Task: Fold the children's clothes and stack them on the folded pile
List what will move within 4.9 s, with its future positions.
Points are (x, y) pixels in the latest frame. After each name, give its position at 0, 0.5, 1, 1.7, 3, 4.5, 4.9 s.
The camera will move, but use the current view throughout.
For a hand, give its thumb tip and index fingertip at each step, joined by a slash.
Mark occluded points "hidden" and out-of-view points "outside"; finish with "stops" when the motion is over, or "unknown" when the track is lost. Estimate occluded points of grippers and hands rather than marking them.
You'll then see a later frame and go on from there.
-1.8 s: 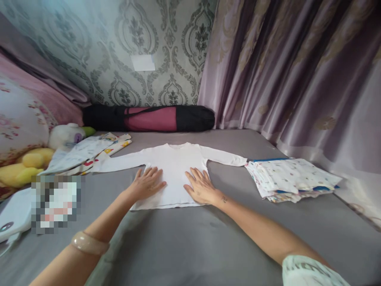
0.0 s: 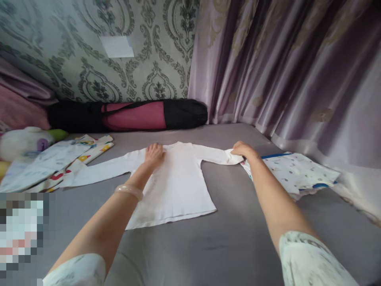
white long-sleeved child's shirt: (173, 180) (171, 180) (172, 178) (171, 178) (169, 180) (160, 183) (159, 182)
left hand: (165, 153)/(163, 147) (196, 156)/(195, 151) (201, 160)/(195, 146) (182, 149)/(178, 144) (154, 153)/(157, 150) (149, 157)/(150, 155) unknown
right hand: (233, 154)/(233, 154) (218, 129)/(220, 130) (222, 125)/(221, 128) (196, 127)/(199, 128) (186, 148)/(189, 142) (165, 151)/(170, 143) (147, 162)/(148, 154)

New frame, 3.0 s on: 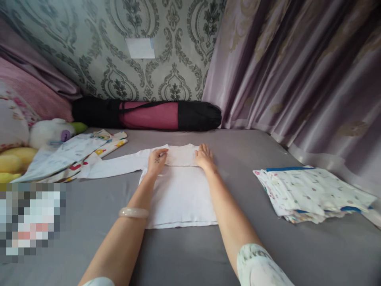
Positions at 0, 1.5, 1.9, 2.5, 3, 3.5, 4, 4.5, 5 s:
white long-sleeved child's shirt: (180, 183) (175, 184) (174, 184) (178, 183) (178, 182) (175, 183) (170, 183) (173, 183) (174, 183)
left hand: (166, 154)/(168, 151) (161, 158)/(161, 155) unknown
right hand: (197, 151)/(200, 146) (176, 153)/(182, 145) (158, 162)/(159, 154) (150, 154)/(153, 150) (144, 159)/(148, 151) (144, 160)/(145, 152) (157, 146)/(155, 143) (187, 144)/(176, 149) (187, 152)/(185, 148)

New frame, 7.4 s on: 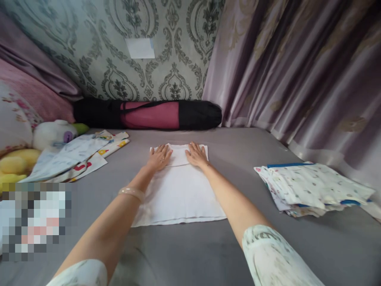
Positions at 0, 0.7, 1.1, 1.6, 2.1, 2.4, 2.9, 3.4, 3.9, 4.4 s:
white long-sleeved child's shirt: (179, 181) (179, 181) (179, 181) (179, 181) (179, 181) (180, 185) (179, 185) (179, 180) (179, 172) (180, 161)
left hand: (171, 152)/(169, 146) (168, 156)/(165, 148) (173, 164)/(173, 155) (161, 190)/(163, 175) (149, 210)/(152, 189) (144, 234)/(148, 209) (138, 227)/(143, 220) (155, 220)/(159, 206) (141, 186)/(141, 186) (149, 151)/(149, 157)
right hand: (187, 150)/(189, 144) (194, 152)/(195, 145) (186, 163)/(185, 155) (198, 184)/(196, 170) (214, 207)/(205, 192) (225, 223)/(215, 218) (224, 213)/(214, 211) (222, 196)/(215, 194) (218, 179)/(216, 178) (210, 150)/(208, 153)

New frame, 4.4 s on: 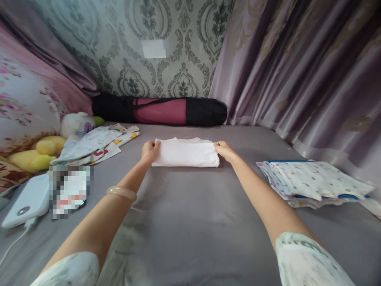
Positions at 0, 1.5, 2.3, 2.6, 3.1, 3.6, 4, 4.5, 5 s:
left hand: (159, 142)/(158, 148) (168, 137)/(161, 139) (184, 150)/(183, 143) (182, 149)/(177, 143) (170, 147)/(164, 143) (172, 146)/(166, 141) (171, 149)/(166, 144) (178, 149)/(174, 143) (180, 150)/(176, 143)
right hand: (214, 144)/(212, 148) (211, 139)/(213, 141) (186, 150)/(184, 142) (190, 147)/(194, 141) (200, 147)/(205, 142) (200, 146)/(204, 140) (200, 148)/(206, 142) (194, 147)/(197, 141) (192, 147)/(195, 142)

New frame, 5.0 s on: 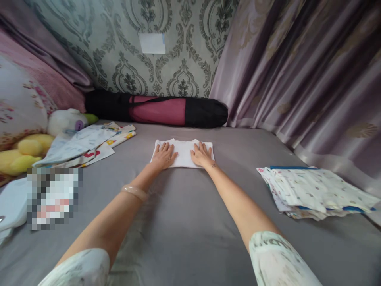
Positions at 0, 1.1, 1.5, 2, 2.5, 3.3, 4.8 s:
left hand: (177, 153)/(174, 146) (163, 154)/(162, 148) (156, 151)/(157, 145) (148, 147)/(150, 142) (147, 146)/(151, 142) (156, 148)/(157, 143) (167, 157)/(165, 149)
right hand: (191, 150)/(194, 145) (172, 151)/(176, 144) (170, 149)/(173, 142) (162, 148)/(166, 141) (156, 149)/(159, 142) (164, 146)/(165, 138) (186, 151)/(187, 145)

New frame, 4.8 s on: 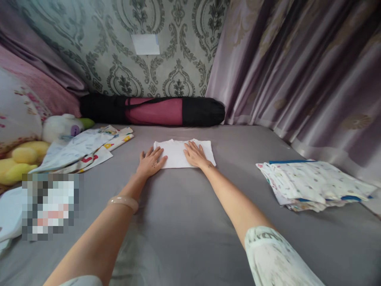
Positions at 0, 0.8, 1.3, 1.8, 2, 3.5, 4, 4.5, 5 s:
white long-sleeved child's shirt: (183, 154) (183, 154) (183, 154) (183, 154) (183, 154) (183, 154) (183, 151) (187, 143) (187, 176)
right hand: (185, 151)/(185, 144) (198, 149)/(201, 143) (192, 146)/(194, 140) (192, 145)/(193, 140) (192, 144)/(193, 138) (200, 146)/(200, 143) (203, 140)/(202, 136) (217, 138)/(212, 133) (221, 182)/(209, 181)

